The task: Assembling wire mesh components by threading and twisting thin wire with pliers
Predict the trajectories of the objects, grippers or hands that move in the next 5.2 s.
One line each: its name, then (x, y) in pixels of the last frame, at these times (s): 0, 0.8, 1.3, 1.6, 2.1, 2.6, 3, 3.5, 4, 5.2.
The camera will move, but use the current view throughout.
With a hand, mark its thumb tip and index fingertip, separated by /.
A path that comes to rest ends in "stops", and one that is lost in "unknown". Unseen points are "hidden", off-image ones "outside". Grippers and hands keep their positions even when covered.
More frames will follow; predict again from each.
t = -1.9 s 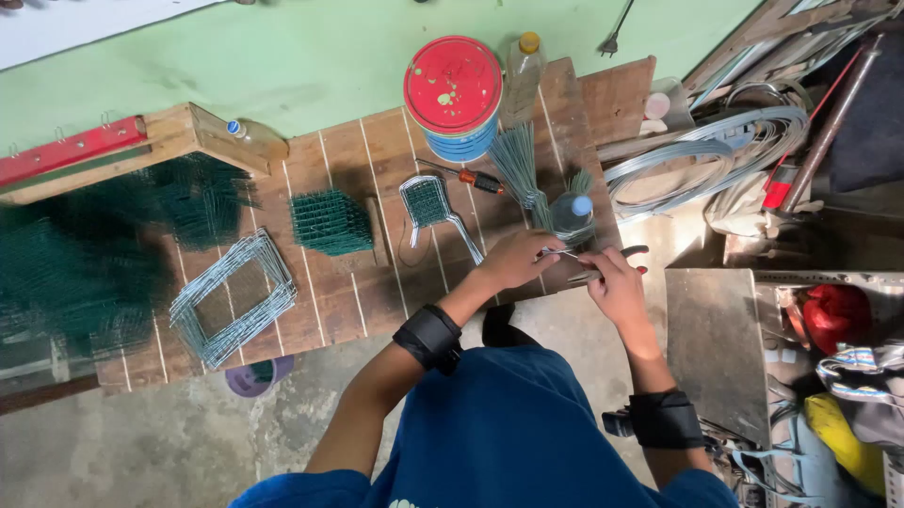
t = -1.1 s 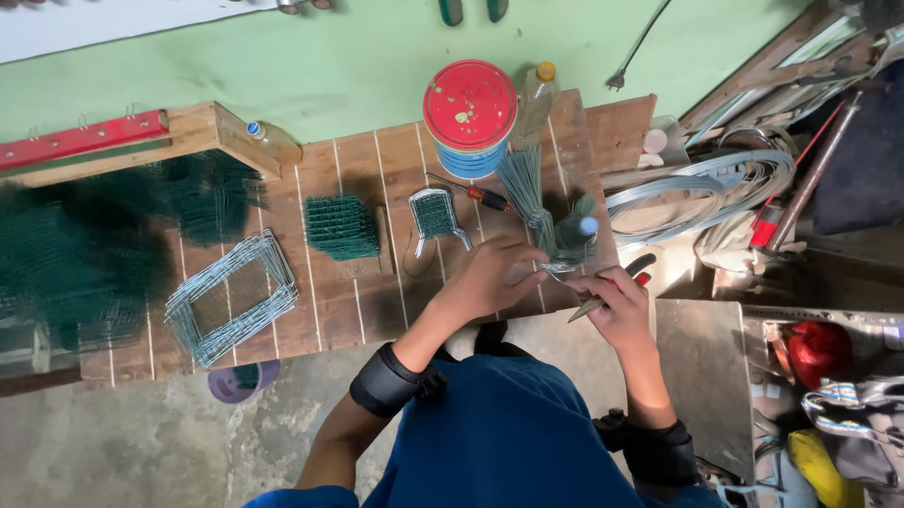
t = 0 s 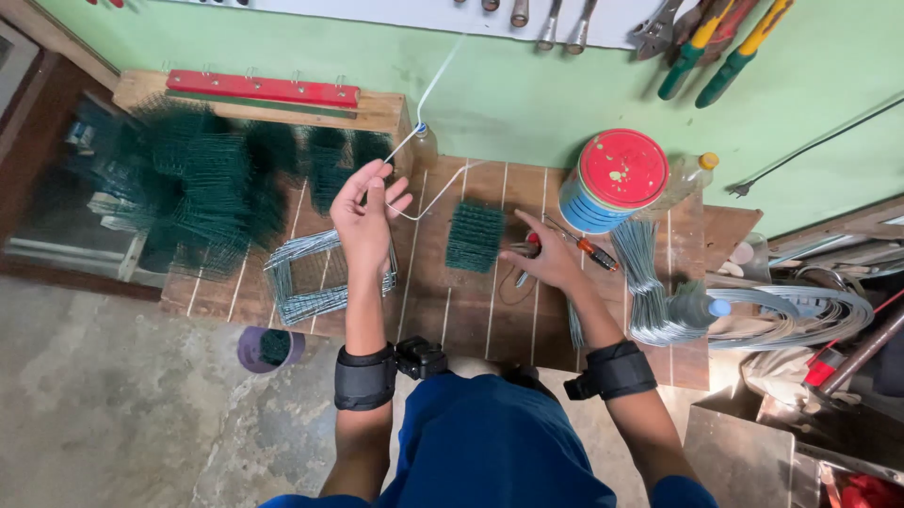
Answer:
red and black handled pliers: (533, 248) (508, 225) (530, 214) (542, 210) (572, 188) (546, 205) (556, 211) (553, 215) (545, 215) (553, 216)
bent silver wire: (410, 216) (412, 215) (416, 208) (407, 195) (428, 187) (457, 224) (469, 229) (472, 230) (464, 214) (478, 214)
green wire mesh square: (475, 230) (475, 230) (475, 230) (475, 230) (515, 151) (494, 182) (495, 177) (486, 184) (479, 171) (477, 179)
left hand: (377, 179)/(380, 162) (384, 184)/(383, 165) (386, 176)/(387, 158) (375, 162)/(373, 146) (399, 155)/(400, 133) (439, 187)/(445, 150) (449, 192)/(465, 167) (447, 199)/(462, 173) (458, 193)/(451, 174) (470, 206)/(461, 165)
right hand: (503, 261)/(519, 211) (481, 246)/(487, 200) (501, 223)/(515, 213) (515, 219)/(507, 210) (555, 169)/(554, 170) (521, 194)/(521, 199) (537, 186)/(553, 176) (538, 187)/(535, 197) (536, 189)/(532, 192) (529, 198)/(525, 195)

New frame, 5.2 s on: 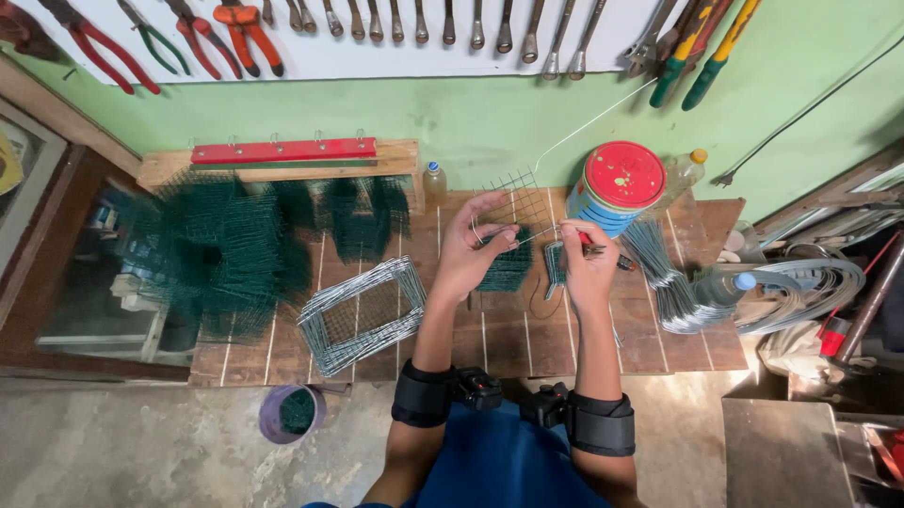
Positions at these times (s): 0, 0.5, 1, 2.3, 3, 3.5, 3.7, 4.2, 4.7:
red and black handled pliers: (590, 246) (584, 256) (594, 255) (578, 262) (588, 263) (590, 245) (592, 247) (584, 244) (567, 245)
bent silver wire: (517, 243) (522, 248) (538, 248) (522, 258) (529, 261) (530, 250) (529, 238) stops
left hand: (512, 234)/(502, 196) (519, 247)/(512, 198) (533, 251)/(526, 205) (510, 261)/(510, 207) (517, 263)/(519, 210) (520, 253)/(512, 200) (514, 243)/(505, 191) (525, 242)/(515, 193) (517, 241)/(508, 192)
right hand: (566, 228)/(561, 225) (556, 238)/(557, 234) (570, 237)/(569, 238) (550, 257)/(550, 244) (562, 247)/(557, 244) (568, 232)/(567, 225) (565, 235)/(562, 228) (563, 228)/(563, 222) (555, 227)/(557, 220)

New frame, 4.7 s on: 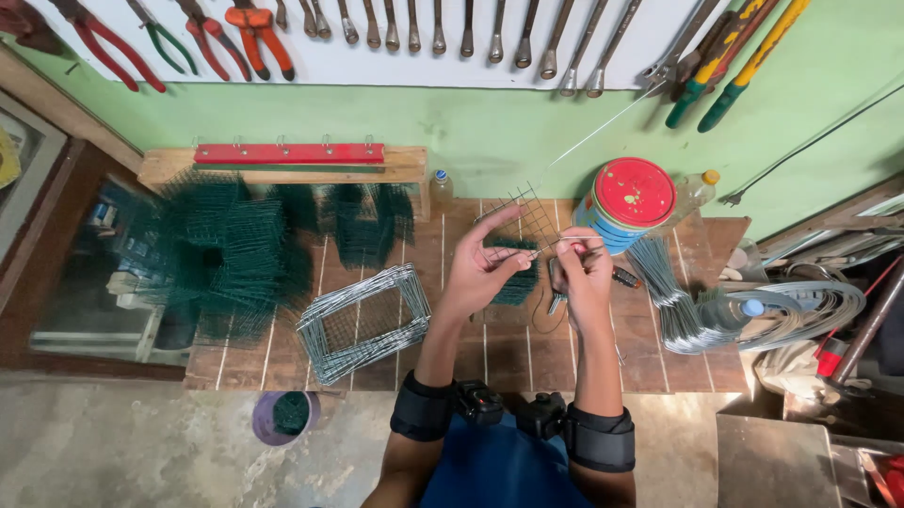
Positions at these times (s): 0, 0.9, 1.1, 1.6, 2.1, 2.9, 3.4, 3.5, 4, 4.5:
red and black handled pliers: (573, 262) (560, 263) (560, 263) (565, 270) (580, 268) (585, 261) (600, 238) (598, 240) (573, 263) (573, 263)
bent silver wire: (534, 253) (522, 251) (522, 253) (526, 261) (529, 268) (527, 272) (534, 277) (536, 269) (533, 247) (538, 250)
green wire mesh square: (516, 223) (504, 224) (504, 226) (508, 232) (513, 237) (509, 241) (513, 255) (516, 236) (519, 235) (523, 241)
left hand: (524, 257)/(515, 207) (510, 255)/(503, 210) (509, 257)/(506, 214) (512, 267)/(505, 214) (515, 273)/(515, 221) (510, 275)/(515, 224) (516, 281)/(527, 230) (519, 274)/(519, 219) (527, 257)/(522, 229) (529, 259)/(531, 243)
right hand: (562, 244)/(564, 237) (553, 247)/(551, 259) (553, 248)/(553, 261) (553, 259)/(555, 268) (555, 264)/(560, 263) (552, 269)/(566, 262) (565, 277)/(588, 252) (566, 263)/(583, 242) (566, 249)/(559, 266) (569, 248)/(557, 264)

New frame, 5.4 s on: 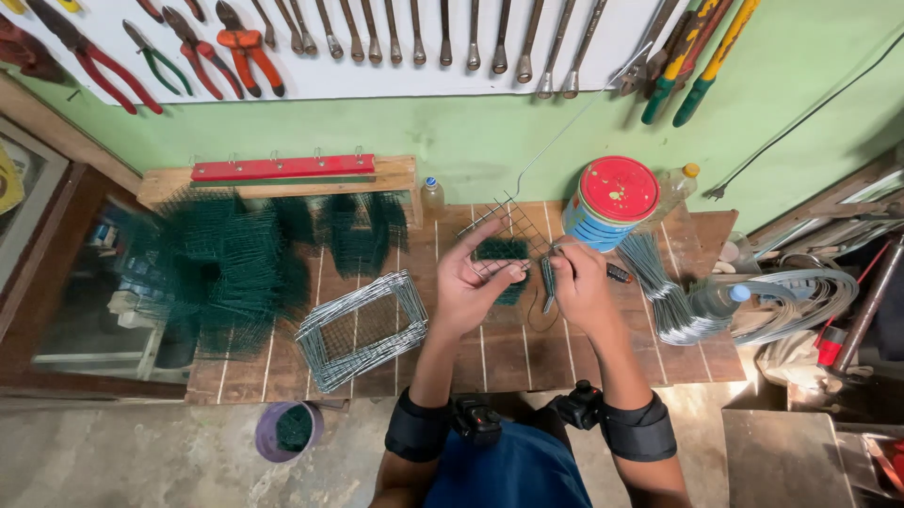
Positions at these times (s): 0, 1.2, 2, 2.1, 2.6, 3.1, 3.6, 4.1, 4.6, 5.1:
red and black handled pliers: (565, 261) (582, 249) (578, 248) (577, 248) (557, 255) (550, 254) (590, 253) (623, 244) (621, 234) (630, 239)
bent silver wire: (527, 264) (534, 275) (530, 277) (530, 276) (502, 242) (510, 256) (538, 284) (569, 271) (574, 260) (579, 255)
green wire mesh square: (504, 236) (510, 238) (510, 241) (511, 240) (469, 215) (492, 230) (521, 247) (553, 238) (562, 222) (569, 216)
left hand: (512, 270)/(499, 221) (519, 277)/(511, 224) (517, 278)/(513, 225) (516, 278)/(512, 223) (491, 247)/(471, 205) (504, 258)/(492, 217) (512, 250)/(510, 233) (545, 255)/(533, 230) (561, 252)/(550, 221) (559, 243)/(551, 229)
right hand: (553, 253)/(555, 258) (561, 267)/(577, 254) (555, 269)/(571, 252) (555, 263)/(571, 253) (536, 253)/(543, 239) (532, 240)/(524, 249) (573, 242)/(571, 254) (621, 220)/(606, 231) (604, 227)/(604, 240) (625, 216)/(608, 228)

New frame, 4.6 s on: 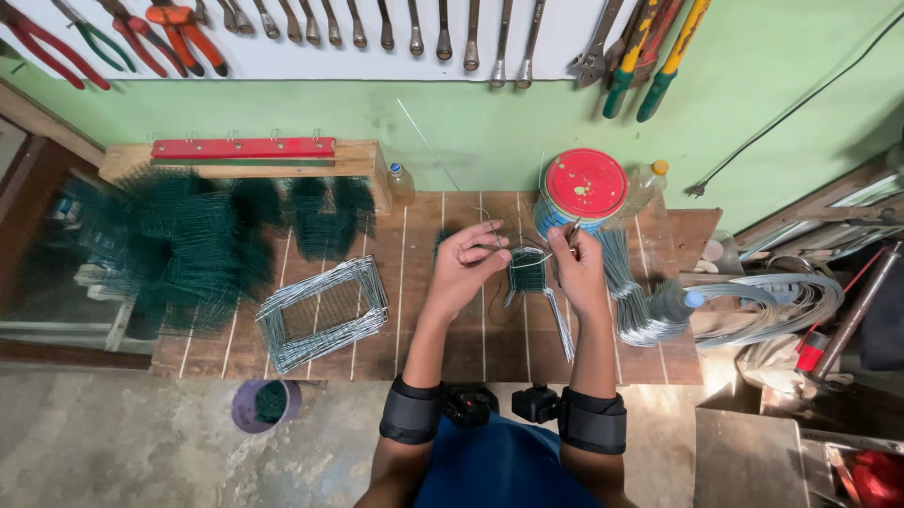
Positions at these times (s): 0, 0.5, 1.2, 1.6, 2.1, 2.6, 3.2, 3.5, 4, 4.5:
red and black handled pliers: (571, 241) (576, 247) (573, 249) (575, 251) (581, 250) (583, 251) (586, 250) (575, 256) (572, 265) (567, 263)
bent silver wire: (520, 265) (523, 262) (529, 266) (533, 269) (537, 270) (539, 271) (537, 264) (526, 255) stops
right hand: (553, 233)/(554, 246) (572, 224)/(555, 234) (557, 234)/(549, 223) (558, 234)/(551, 221) (560, 238)/(558, 228) (561, 241)/(558, 221) (558, 242)/(569, 220) (533, 259)/(556, 218) (530, 263)/(542, 243) (531, 259)/(536, 248)

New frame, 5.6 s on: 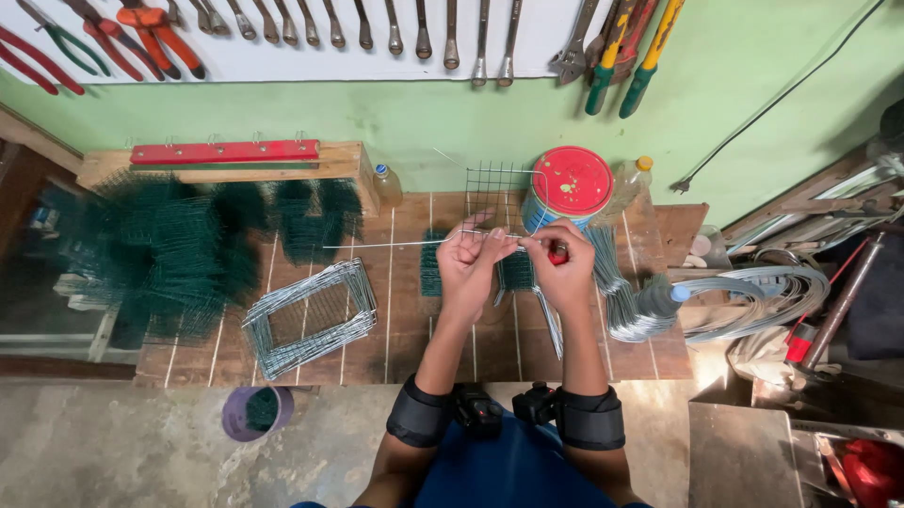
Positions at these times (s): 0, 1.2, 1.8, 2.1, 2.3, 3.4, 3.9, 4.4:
red and black handled pliers: (558, 251) (546, 250) (546, 248) (528, 246) (522, 247) (529, 248) (552, 242) (555, 232)
bent silver wire: (513, 237) (505, 237) (505, 237) (498, 233) (496, 234) (501, 236) (507, 248) (502, 253)
green wire mesh square: (497, 199) (486, 203) (488, 203) (469, 200) (472, 202) (480, 201) (493, 213) (491, 220)
left hand: (499, 231)/(492, 211) (494, 235)/(485, 214) (496, 237)/(484, 217) (488, 233)/(471, 216) (487, 234)/(473, 225) (492, 235)/(477, 224) (494, 244)/(481, 232) (493, 249)/(483, 238)
right hand: (524, 240)/(535, 239) (522, 239)/(524, 238) (521, 240)/(518, 236) (516, 241)/(515, 237) (509, 239)/(514, 244) (515, 239)/(522, 243) (513, 252)/(534, 239) (516, 258)/(539, 241)

